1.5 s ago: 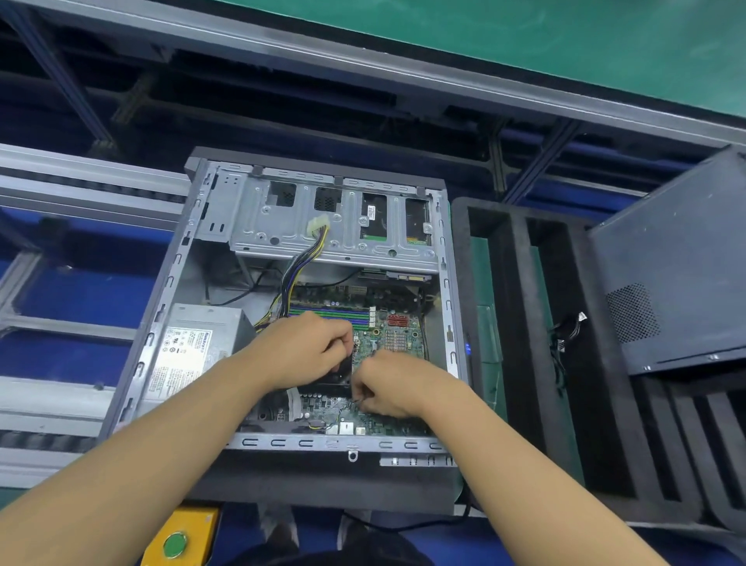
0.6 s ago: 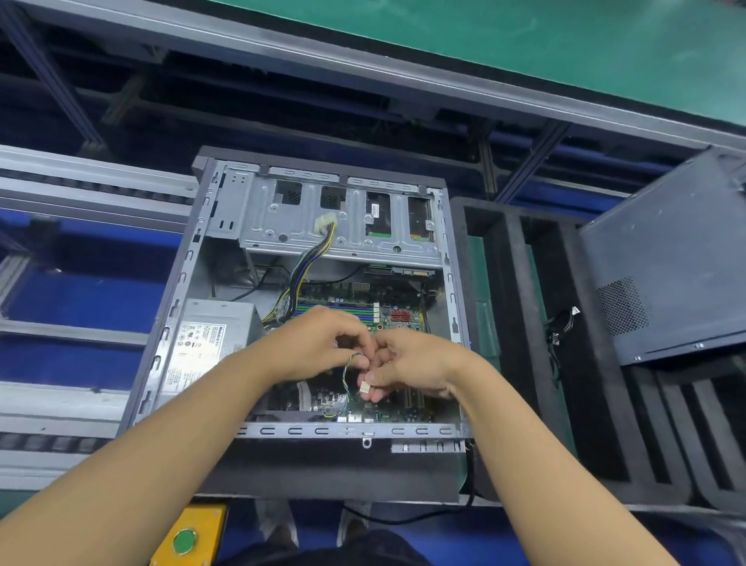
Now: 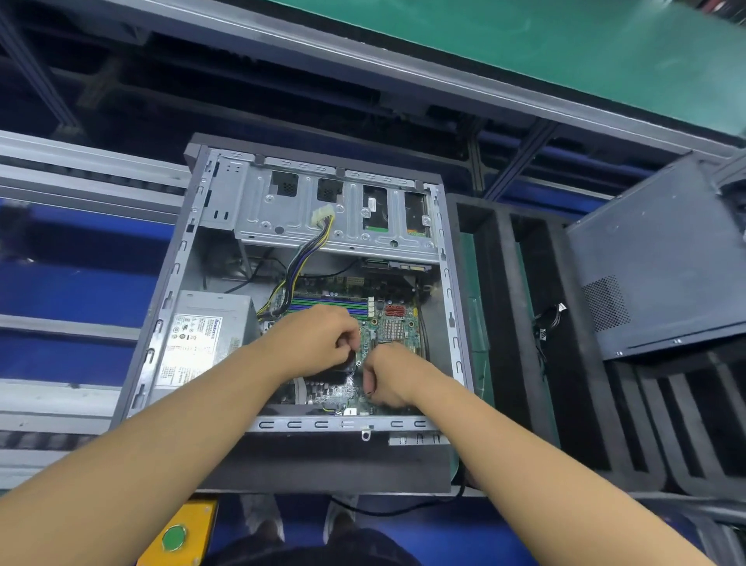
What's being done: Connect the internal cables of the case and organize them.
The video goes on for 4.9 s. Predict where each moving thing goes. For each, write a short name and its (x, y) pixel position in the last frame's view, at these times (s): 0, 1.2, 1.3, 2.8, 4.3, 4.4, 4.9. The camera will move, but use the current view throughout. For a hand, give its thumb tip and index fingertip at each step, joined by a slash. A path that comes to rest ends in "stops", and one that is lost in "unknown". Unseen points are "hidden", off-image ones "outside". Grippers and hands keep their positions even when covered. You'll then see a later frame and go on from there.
thin fan cable with small white connector: (356, 383) (345, 387) (347, 387) (342, 386) (345, 393) (350, 400) (350, 400)
left hand: (343, 343)/(353, 350) (337, 345)/(349, 353) (337, 345)/(349, 353) (339, 343)/(350, 352) (333, 329)/(340, 331) (328, 325)/(334, 324) (321, 265)/(298, 238)
right hand: (379, 388)/(367, 392) (370, 400)/(364, 354) (370, 398)/(365, 356) (373, 398)/(364, 352) (367, 395)/(364, 351) (374, 375)/(365, 345) (361, 304)/(355, 305)

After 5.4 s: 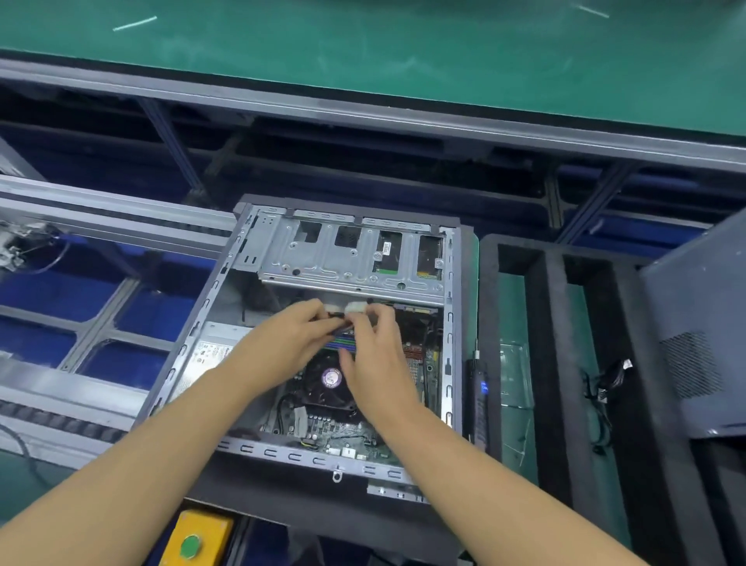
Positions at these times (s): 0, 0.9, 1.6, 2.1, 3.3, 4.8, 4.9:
black and yellow power cable bundle with white connector: (335, 317) (351, 328) (342, 307) (345, 308) (346, 308) hidden (342, 316)
left hand: (329, 338)/(342, 322) (320, 355)/(317, 340) (324, 317)/(317, 324) (325, 319)/(324, 326) (327, 320)/(317, 331) unknown
right hand: (346, 346)/(348, 312) (399, 345)/(389, 335) (397, 343)/(392, 339) (397, 330)/(398, 334) (397, 336)/(396, 345) unknown

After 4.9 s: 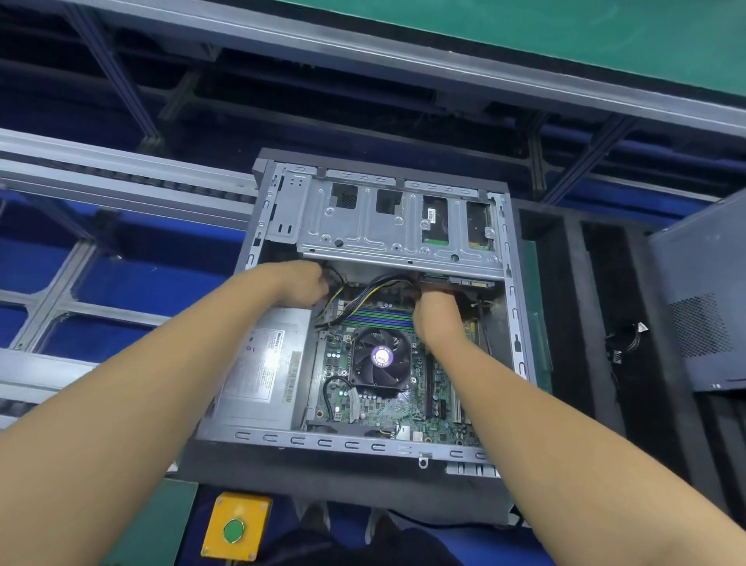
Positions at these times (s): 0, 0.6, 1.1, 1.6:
black and yellow power cable bundle with white connector: (373, 288) (378, 285) (384, 291) (391, 290)
left hand: (329, 288)/(322, 305) (357, 306)/(346, 300) (372, 333)/(354, 337) (392, 317)/(383, 302)
right hand: (427, 307)/(420, 316) (427, 316)/(415, 303) (399, 316)/(399, 274) (408, 305)/(406, 298)

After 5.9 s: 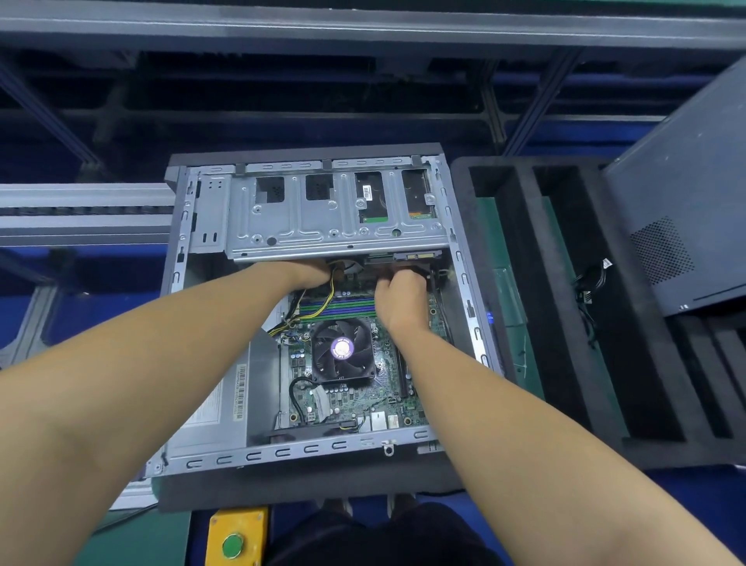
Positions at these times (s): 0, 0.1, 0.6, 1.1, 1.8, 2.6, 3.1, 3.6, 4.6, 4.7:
black SATA power cable with white label: (590, 287) (590, 287) (590, 287) (590, 287) (587, 293) (643, 196) (475, 221) (334, 254) (400, 341) (402, 342)
left hand: (329, 233)/(330, 243) (325, 259)/(324, 261) (329, 297)/(319, 295) (483, 244)/(469, 256) (578, 304)/(565, 285) (595, 237)/(586, 254) (433, 117)/(470, 119) (220, 153)/(238, 156) (331, 201)/(349, 216) (340, 200)/(358, 215)
right hand: (390, 281)/(387, 305) (390, 281)/(387, 304) (375, 327)/(385, 323) (461, 280)/(460, 287) (591, 302)/(610, 294) (662, 226)/(651, 225) (506, 241)/(494, 256) (416, 253)/(429, 271) (391, 228)/(392, 222) (395, 241)/(377, 237)

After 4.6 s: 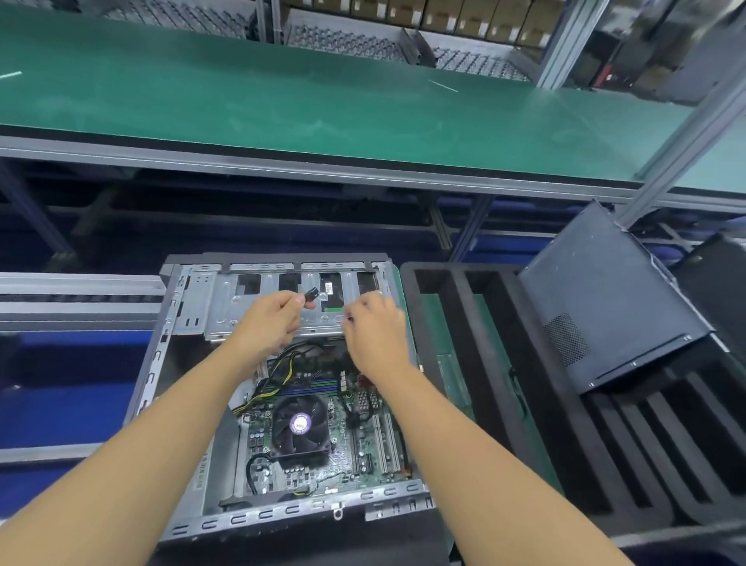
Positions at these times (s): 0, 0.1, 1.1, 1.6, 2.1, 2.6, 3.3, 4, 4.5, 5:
black SATA power cable with white label: (353, 415) (355, 416) (359, 411) (357, 414) (360, 412) (357, 378) (341, 342) (350, 416) (326, 464) (333, 464)
left hand: (298, 294)/(312, 305) (305, 293)/(319, 305) (323, 302)/(331, 317) (321, 310)/(330, 323) (341, 314)/(343, 305) (363, 341)/(362, 330) (351, 342)/(337, 329) (302, 308)/(298, 284) (293, 306)/(281, 282) (351, 357)/(342, 338)
right hand: (346, 316)/(347, 311) (349, 326)/(335, 323) (346, 337)/(348, 318) (350, 334)/(359, 317) (359, 327)/(361, 319) (362, 309)/(370, 301) (347, 329)/(352, 319) (380, 331)/(372, 318) (364, 359)/(354, 352) (340, 337)/(339, 342)

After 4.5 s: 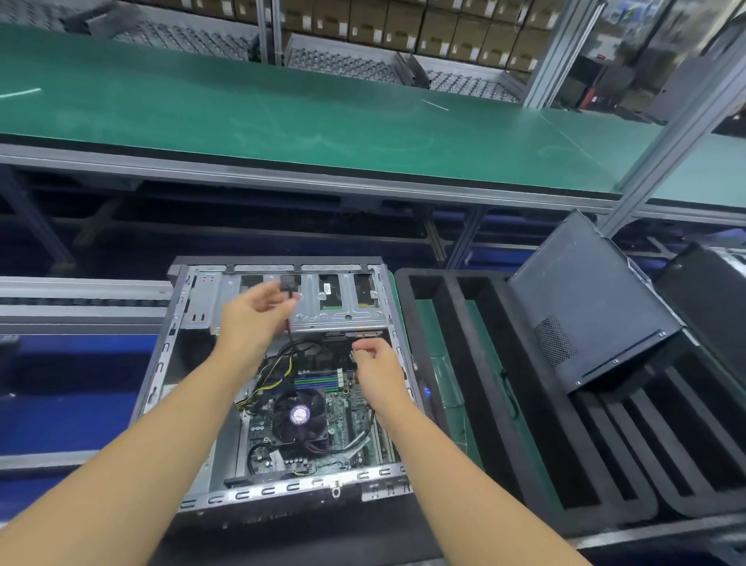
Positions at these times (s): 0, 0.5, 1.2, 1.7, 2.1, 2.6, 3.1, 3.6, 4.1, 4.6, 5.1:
black SATA power cable with white label: (324, 450) (331, 449) (340, 431) (342, 402) (345, 411) (347, 410) (339, 424) (339, 431) (338, 431) (353, 417) (358, 410)
left hand: (294, 301)/(283, 280) (348, 350)/(340, 332) (336, 409)/(345, 414) (355, 341)/(355, 350) (366, 339)/(373, 344) (366, 344)/(370, 348) (369, 349)/(374, 346) (371, 347)/(375, 349) (363, 350)/(371, 350) (357, 382)/(365, 374) (358, 390)/(363, 385)
right hand: (361, 353)/(351, 346) (338, 330)/(337, 337) (366, 351)/(354, 352) (361, 350)/(350, 355) (367, 345)/(367, 324) (366, 350)/(358, 356) (372, 348)/(360, 350) (374, 345)/(360, 348) (370, 344)/(360, 349) (360, 396)/(348, 389) (365, 397)/(375, 376)

